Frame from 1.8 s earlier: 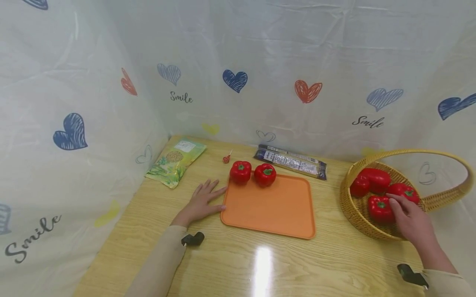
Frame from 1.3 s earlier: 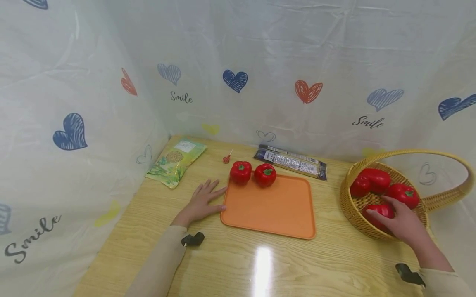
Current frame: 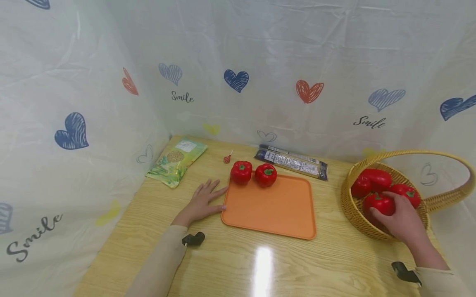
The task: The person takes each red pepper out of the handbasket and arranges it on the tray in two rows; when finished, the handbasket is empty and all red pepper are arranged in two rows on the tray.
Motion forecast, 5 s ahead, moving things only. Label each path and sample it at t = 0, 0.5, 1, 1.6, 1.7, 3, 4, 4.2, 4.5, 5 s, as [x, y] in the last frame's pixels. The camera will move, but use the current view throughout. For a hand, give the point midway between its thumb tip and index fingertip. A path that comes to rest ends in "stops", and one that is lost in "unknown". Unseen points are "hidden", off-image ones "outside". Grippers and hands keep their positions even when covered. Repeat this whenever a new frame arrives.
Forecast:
red bell pepper: [379, 206] [378, 202] [376, 197] [376, 194] [375, 194] [354, 191] [326, 190] [323, 190] [317, 188] [306, 184]
right hand: [379, 204] [379, 201] [378, 197] [380, 194] [378, 193] [355, 193] [327, 191] [323, 191] [317, 188] [307, 184]

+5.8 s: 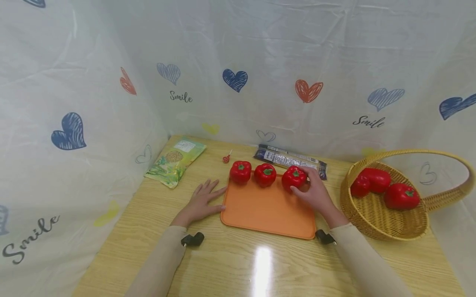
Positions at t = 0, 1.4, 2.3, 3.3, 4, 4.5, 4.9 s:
right hand: [294, 179] [292, 178] [292, 177] [303, 181] [318, 186] [328, 187] [342, 186]

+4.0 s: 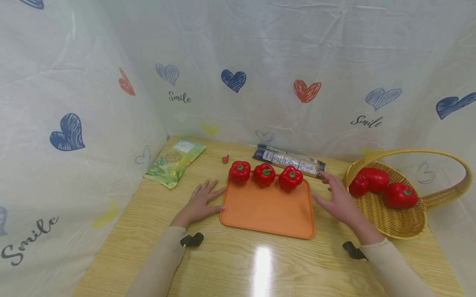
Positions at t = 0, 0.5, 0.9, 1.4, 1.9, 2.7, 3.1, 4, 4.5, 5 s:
red bell pepper: [358, 186] [358, 186] [358, 186] [358, 186] [358, 186] [359, 184] [360, 185] [362, 191] [366, 196] [369, 200]
right hand: [317, 185] [327, 186] [341, 186] [353, 190] [363, 186] [356, 179] [359, 182] [369, 187] [371, 191] [371, 193]

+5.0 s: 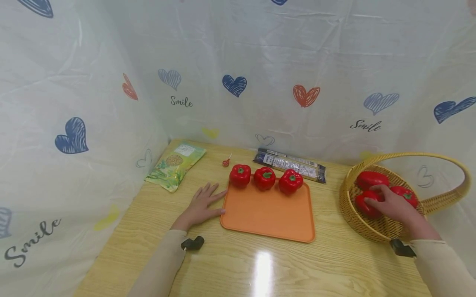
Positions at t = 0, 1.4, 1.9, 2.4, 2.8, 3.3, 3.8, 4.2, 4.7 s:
red bell pepper: [369, 203] [371, 203] [371, 201] [369, 198] [369, 194] [362, 196] [349, 197] [338, 199] [326, 200]
right hand: [371, 196] [372, 201] [374, 199] [372, 197] [374, 196] [367, 199] [354, 200] [343, 203] [330, 202]

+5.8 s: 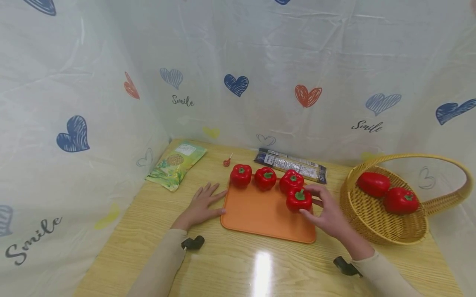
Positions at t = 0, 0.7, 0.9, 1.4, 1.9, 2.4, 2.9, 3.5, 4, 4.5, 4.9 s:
red bell pepper: [299, 200] [281, 198] [276, 198] [264, 195] [250, 196] [243, 196] [240, 196] stops
right hand: [301, 201] [282, 200] [277, 199] [264, 197] [250, 198] [242, 198] [238, 198] [239, 198] [242, 198] [249, 198] [258, 199]

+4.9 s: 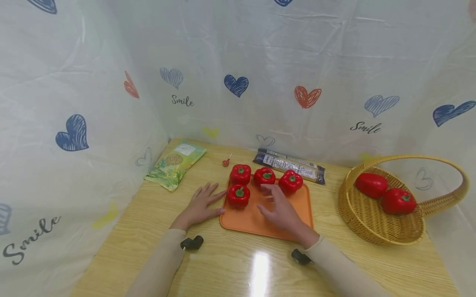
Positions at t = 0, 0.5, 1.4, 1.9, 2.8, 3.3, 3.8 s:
right hand: [257, 199] [271, 199] [302, 198] [322, 197] [362, 194] [381, 191] [400, 186]

